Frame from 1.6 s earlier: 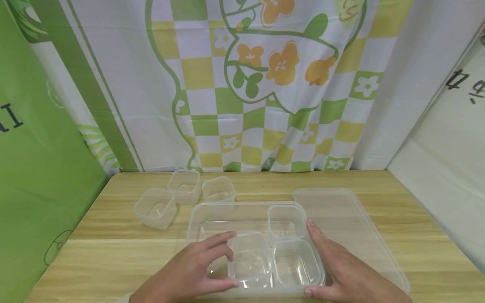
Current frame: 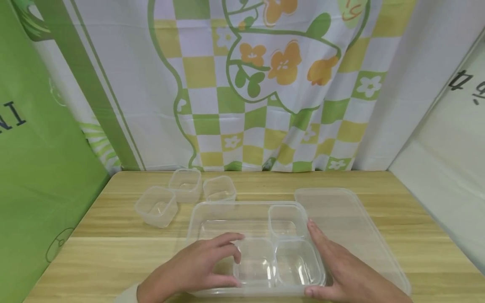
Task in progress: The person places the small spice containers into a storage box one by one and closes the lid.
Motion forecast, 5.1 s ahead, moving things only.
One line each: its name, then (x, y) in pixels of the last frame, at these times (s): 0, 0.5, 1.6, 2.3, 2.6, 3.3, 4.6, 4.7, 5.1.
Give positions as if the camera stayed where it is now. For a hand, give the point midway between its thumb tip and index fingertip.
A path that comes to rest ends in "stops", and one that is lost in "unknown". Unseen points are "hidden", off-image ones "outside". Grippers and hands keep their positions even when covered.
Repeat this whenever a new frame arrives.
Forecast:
left hand: (242, 272) (242, 273) (244, 265) (207, 223) (180, 211) (160, 210) (157, 212) stops

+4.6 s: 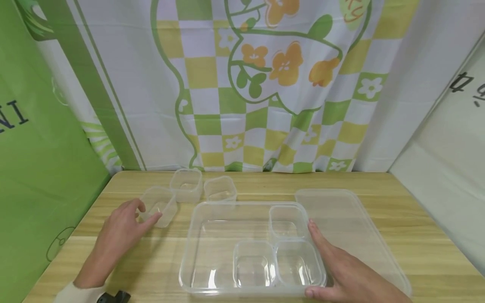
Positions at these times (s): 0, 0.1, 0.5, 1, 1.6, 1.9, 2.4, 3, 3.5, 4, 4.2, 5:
small clear plastic container: (158, 207) (158, 207) (157, 206) (155, 203) (159, 197) (166, 197) (187, 195) (222, 206) (239, 214) (247, 220) (249, 220) (252, 222)
left hand: (158, 212) (157, 212) (156, 213) (153, 211) (156, 210) (160, 211) (179, 210) (211, 217) (225, 224) (234, 228) (235, 227) (238, 227)

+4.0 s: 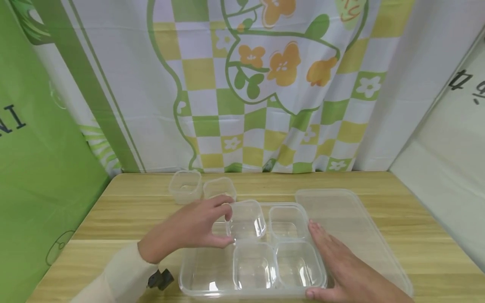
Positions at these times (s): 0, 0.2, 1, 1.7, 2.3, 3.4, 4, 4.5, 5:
left hand: (233, 230) (235, 229) (238, 228) (239, 230) (240, 230) (210, 205) (175, 192) (171, 188) (177, 187)

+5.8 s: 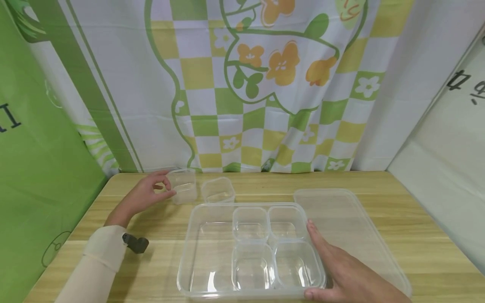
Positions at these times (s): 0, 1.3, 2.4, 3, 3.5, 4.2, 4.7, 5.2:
small clear plastic container: (181, 186) (172, 188) (176, 187) (181, 197) (192, 211) (209, 237) (210, 251) (212, 260)
left hand: (176, 192) (166, 194) (164, 199) (167, 209) (178, 226) (195, 254) (198, 268) (199, 277)

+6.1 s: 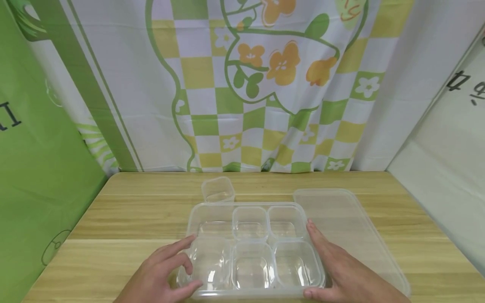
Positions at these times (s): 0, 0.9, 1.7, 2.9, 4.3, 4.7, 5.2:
left hand: (200, 279) (200, 282) (200, 280) (206, 197) (209, 194) (209, 191) (207, 189)

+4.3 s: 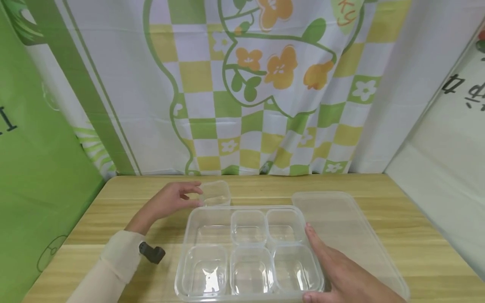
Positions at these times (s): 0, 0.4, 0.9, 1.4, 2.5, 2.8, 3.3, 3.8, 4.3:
small clear plastic container: (214, 195) (214, 195) (213, 194) (213, 194) (211, 192) (207, 190) (202, 186) (198, 185) (196, 188)
left hand: (207, 198) (208, 195) (206, 193) (206, 196) (204, 198) (200, 195) (192, 191) (188, 192) (185, 197)

